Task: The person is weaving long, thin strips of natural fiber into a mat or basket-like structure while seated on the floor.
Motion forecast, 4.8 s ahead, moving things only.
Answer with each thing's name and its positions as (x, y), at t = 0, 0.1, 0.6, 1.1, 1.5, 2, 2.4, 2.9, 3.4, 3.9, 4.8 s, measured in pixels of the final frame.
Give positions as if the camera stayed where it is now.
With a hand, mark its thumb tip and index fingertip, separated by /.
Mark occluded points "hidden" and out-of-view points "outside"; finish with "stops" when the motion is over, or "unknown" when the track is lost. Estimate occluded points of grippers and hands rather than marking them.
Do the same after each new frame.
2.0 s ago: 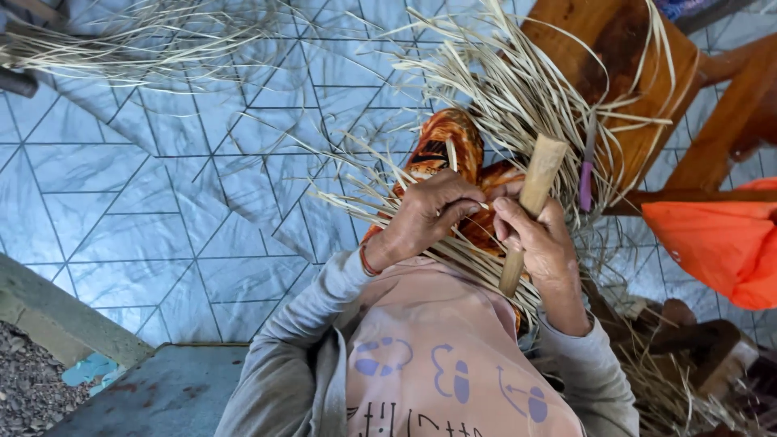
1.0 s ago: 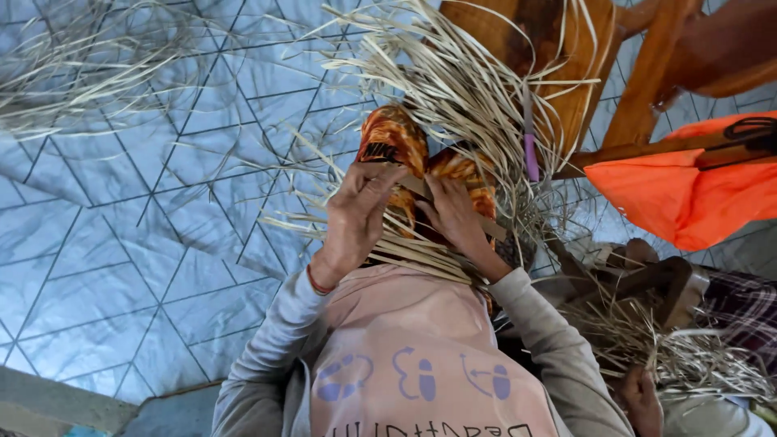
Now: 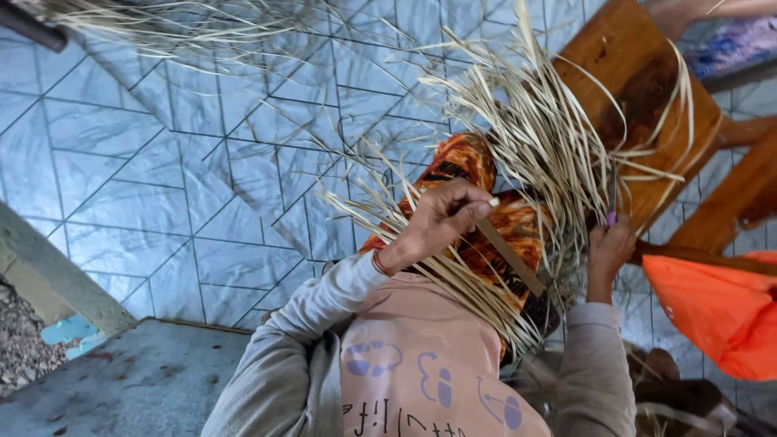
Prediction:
knife with purple handle: (612, 197) (630, 200) (561, 196) (558, 200) (556, 199) (551, 198) (548, 199) (535, 206) (582, 205) (566, 213) (577, 205)
long pale fiber strip: (492, 203) (494, 199) (520, 211) (527, 220) (528, 220) (526, 219) (525, 219) (514, 221) (529, 237) (526, 251) (532, 241)
left hand: (486, 204)/(492, 200) (487, 204)/(492, 198) (515, 213)/(521, 201) (522, 219)/(525, 210) (527, 222)/(528, 213) (521, 216)/(525, 214) (519, 216)/(522, 219) (518, 214)/(516, 223) (523, 237)/(524, 228) (522, 248)/(523, 240) (541, 237)/(518, 236)
right hand: (606, 228)/(616, 221) (616, 227)/(624, 220) (536, 239)/(538, 216) (533, 241)/(537, 216) (532, 239)/(536, 214) (529, 239)/(535, 213) (525, 242)/(532, 213) (527, 235)/(541, 204) (540, 246)/(534, 239) (533, 257)/(531, 252) (526, 241)/(526, 239)

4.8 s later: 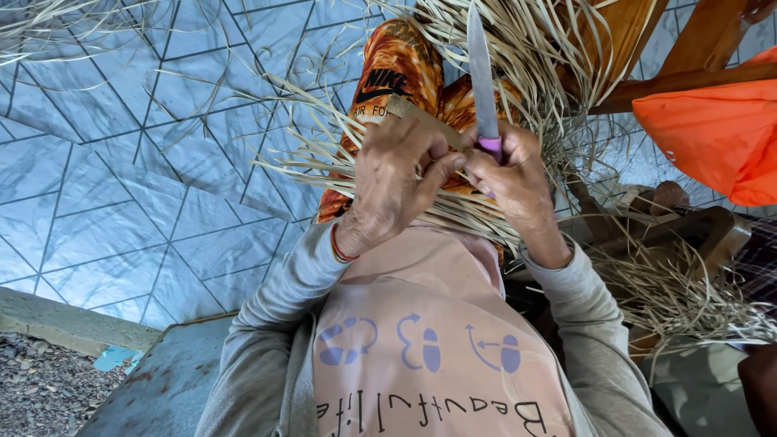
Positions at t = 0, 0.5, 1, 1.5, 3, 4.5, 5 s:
knife with purple handle: (484, 103) (494, 103) (502, 97) (520, 101) (521, 118) (537, 105) (552, 102)
long pale fiber strip: (464, 158) (461, 151) (479, 148) (471, 145) (476, 122) (425, 120) (471, 143)
left hand: (467, 152)/(443, 160) (451, 149)/(450, 166) (457, 151)/(457, 166) (454, 151)/(457, 163) (464, 134)/(465, 139) (457, 144)/(457, 151) (464, 153)/(464, 166)
right hand: (462, 157)/(461, 154) (466, 157)/(468, 155) (481, 150)/(481, 146) (483, 139)/(480, 141) (489, 141)/(485, 141) (482, 126)/(477, 134) (501, 118)/(491, 127)

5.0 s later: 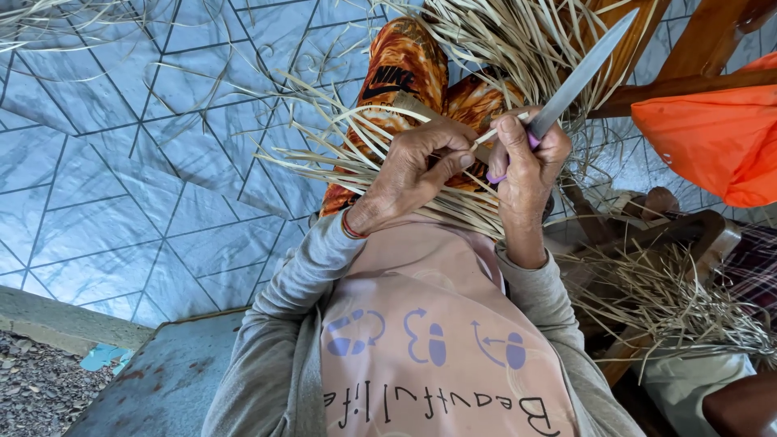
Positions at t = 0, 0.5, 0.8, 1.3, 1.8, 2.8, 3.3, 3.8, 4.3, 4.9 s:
knife with purple handle: (559, 103) (587, 90) (608, 83) (647, 88) (687, 122) (715, 203) (659, 163) (617, 134) (584, 111) (586, 25)
long pale fiber strip: (478, 141) (472, 140) (468, 131) (456, 104) (531, 49) (533, 187) hidden hidden hidden hidden
left hand: (472, 150)/(471, 163) (448, 163)/(448, 169) (420, 162)/(419, 159) (353, 113)/(347, 122) (227, 53)/(213, 13) (389, 165)/(403, 164) (252, 136)/(263, 138) (237, 130)/(245, 134) (475, 131)/(483, 114) (526, 134)/(523, 130)
right hand: (508, 117)/(497, 126) (537, 100)/(526, 110) (565, 98)/(562, 95) (609, 94)/(604, 90) (680, 105)/(669, 96) (701, 212)/(682, 211) unknown

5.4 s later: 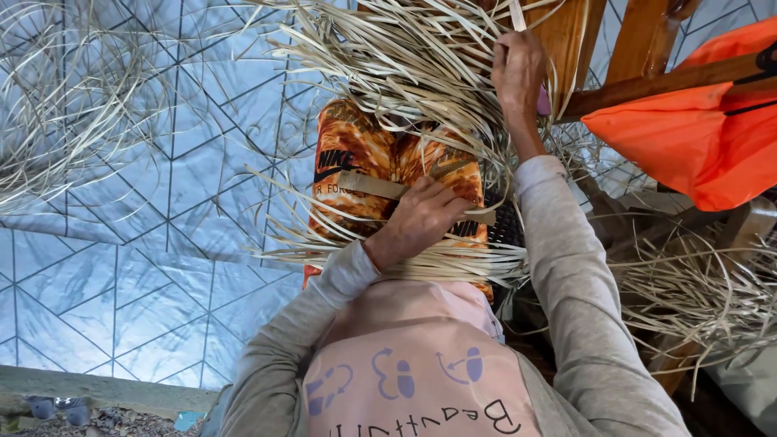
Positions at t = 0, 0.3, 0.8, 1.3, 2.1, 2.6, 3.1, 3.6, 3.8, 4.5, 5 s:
knife with purple handle: (523, 39) (522, 61) stops
long pale fiber strip: hidden hidden (500, 168) (475, 205) (485, 256) (552, 288) (402, 247) (590, 223) (618, 245) (589, 231) (564, 291)
left hand: (462, 211)/(462, 205) (464, 209)/(464, 202) (458, 212)/(459, 207) (452, 208)/(447, 214) (404, 242)/(401, 244) (383, 238)/(377, 240) (381, 266)/(387, 269) (498, 231)/(515, 206) (459, 183)/(474, 180) (438, 172)/(440, 146) (463, 168)/(451, 146)
right hand: (498, 45)/(497, 49) (450, 60)/(456, 64) (521, 71)/(518, 69) (484, 162)/(474, 160) (565, 268)/(570, 269) unknown

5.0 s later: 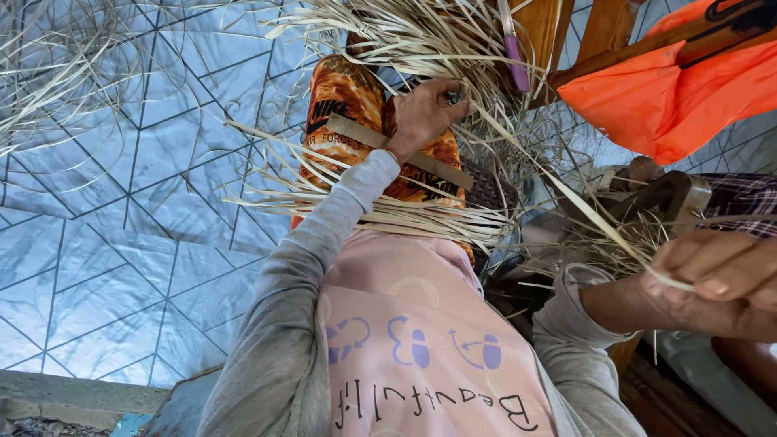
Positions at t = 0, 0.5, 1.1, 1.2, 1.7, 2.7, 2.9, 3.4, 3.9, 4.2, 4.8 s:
long pale fiber strip: (571, 197) (519, 162) (407, 250) (398, 259) (397, 274) (422, 292) (485, 265) (526, 174) (577, 116) (587, 121) (582, 153)
left hand: (470, 108)/(457, 90) (406, 94)/(409, 97) (408, 141)/(414, 135) (408, 141)/(416, 132) (413, 144)/(417, 128) (453, 120)/(448, 114) (451, 117)/(450, 114) (450, 121)/(456, 115) (441, 107)/(443, 109) (440, 110)/(443, 107) (477, 132)/(475, 129)
right hand: (711, 295)/(736, 298) (673, 176)/(665, 168) (428, 125)/(416, 124) (429, 121)/(419, 126) (441, 120)/(444, 134) (466, 145)/(461, 136) (474, 142)/(474, 139) (505, 139)/(499, 128) (605, 121)/(579, 127) (651, 147)/(636, 142) (613, 160)/(610, 162)

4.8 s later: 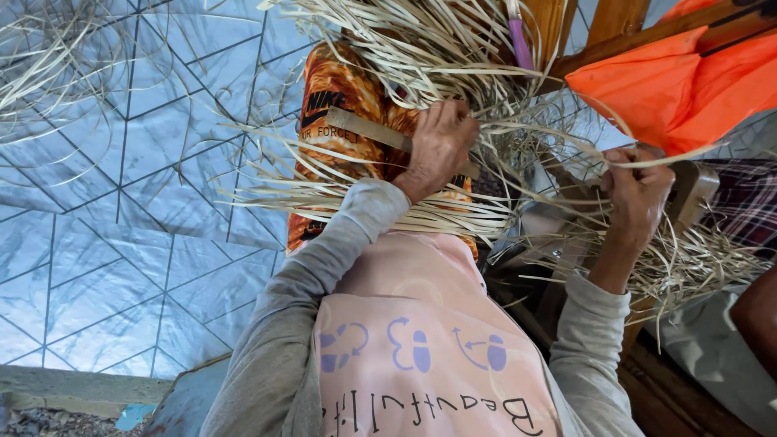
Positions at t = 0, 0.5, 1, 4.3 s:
long pale fiber strip: (583, 146) (565, 171) (476, 186) (581, 35)
left hand: (473, 126)/(470, 122) (396, 78)/(420, 34) (385, 18)/outside (312, 111)/(326, 114)
right hand: (615, 153)/(612, 154) (581, 174)/(614, 151) (443, 161)/(444, 166) unknown

